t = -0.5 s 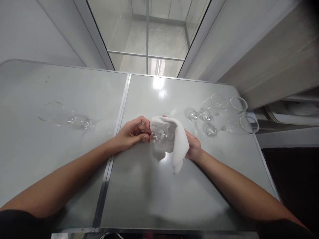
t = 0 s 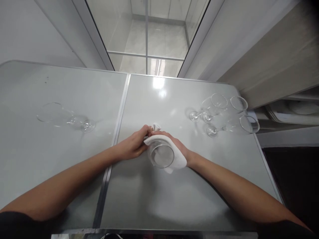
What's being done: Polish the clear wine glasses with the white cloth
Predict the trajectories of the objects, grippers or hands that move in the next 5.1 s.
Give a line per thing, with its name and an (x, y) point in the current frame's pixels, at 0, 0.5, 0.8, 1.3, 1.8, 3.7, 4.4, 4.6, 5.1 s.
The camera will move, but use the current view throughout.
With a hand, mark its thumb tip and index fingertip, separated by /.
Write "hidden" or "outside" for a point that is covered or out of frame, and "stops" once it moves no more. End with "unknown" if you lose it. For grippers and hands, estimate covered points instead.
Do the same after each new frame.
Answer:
white cloth: (173, 153) (170, 147) (168, 144) (155, 147) (159, 156) hidden (174, 134) (169, 146) (163, 161)
clear wine glass: (160, 150) (149, 145) (148, 142) (142, 136) (147, 141) (149, 133) (148, 125) (146, 130) (144, 134)
left hand: (152, 146)/(151, 139) (150, 165)/(152, 125) (151, 154)/(153, 130) (146, 147)/(140, 123) (147, 157)/(150, 130) (139, 128)/(149, 119) (139, 128)/(142, 114) (135, 123)/(144, 122) (137, 128)/(145, 122)

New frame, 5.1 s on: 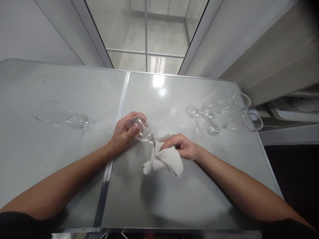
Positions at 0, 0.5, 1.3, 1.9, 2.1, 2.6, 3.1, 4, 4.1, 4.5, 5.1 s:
white cloth: (164, 160) (178, 133) (152, 139) (151, 153) (155, 154) (159, 149) (164, 149) (177, 148) (178, 148) (184, 154) (211, 162)
clear wine glass: (145, 133) (151, 123) (149, 138) (148, 137) (147, 136) (147, 133) (142, 128) (147, 133) (148, 133) (162, 127) (203, 128)
left hand: (138, 127)/(145, 120) (143, 131)/(142, 113) (152, 144)/(149, 129) (148, 143)/(151, 125) (146, 140)/(148, 122) (144, 140)/(145, 121) (140, 138)/(137, 112) (153, 148)/(148, 121) (153, 148)/(148, 120) (151, 143)/(150, 116) (149, 132)/(148, 118)
right hand: (172, 154)/(163, 152) (175, 128)/(172, 126) (166, 142)/(157, 137) (159, 155)/(159, 156) (164, 153)/(162, 154) (168, 142)/(168, 143) (160, 166)/(150, 164) (158, 153)/(153, 148) (158, 153)/(153, 148) (157, 154)/(150, 139) (161, 149)/(177, 123)

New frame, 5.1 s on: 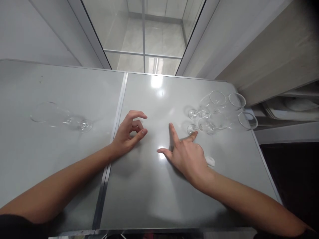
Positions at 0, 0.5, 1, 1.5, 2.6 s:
white cloth: (209, 161) (213, 158) (213, 158) (214, 162) (165, 150)
clear wine glass: (200, 127) (207, 124) stops
left hand: (147, 133)/(146, 119) (146, 131)/(146, 120) (146, 131)/(146, 120) (144, 131)/(146, 121) (148, 145)/(136, 150)
right hand: (159, 149)/(175, 124) (163, 144)/(179, 121) (164, 144)/(178, 121) (166, 147)/(180, 124) (149, 154)/(149, 156)

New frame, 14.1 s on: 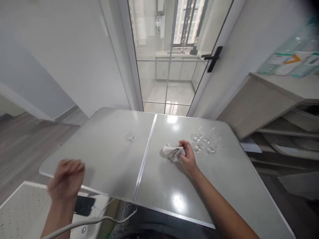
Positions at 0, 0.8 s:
left hand: (70, 167)/(76, 159) (134, 138)/(132, 135)

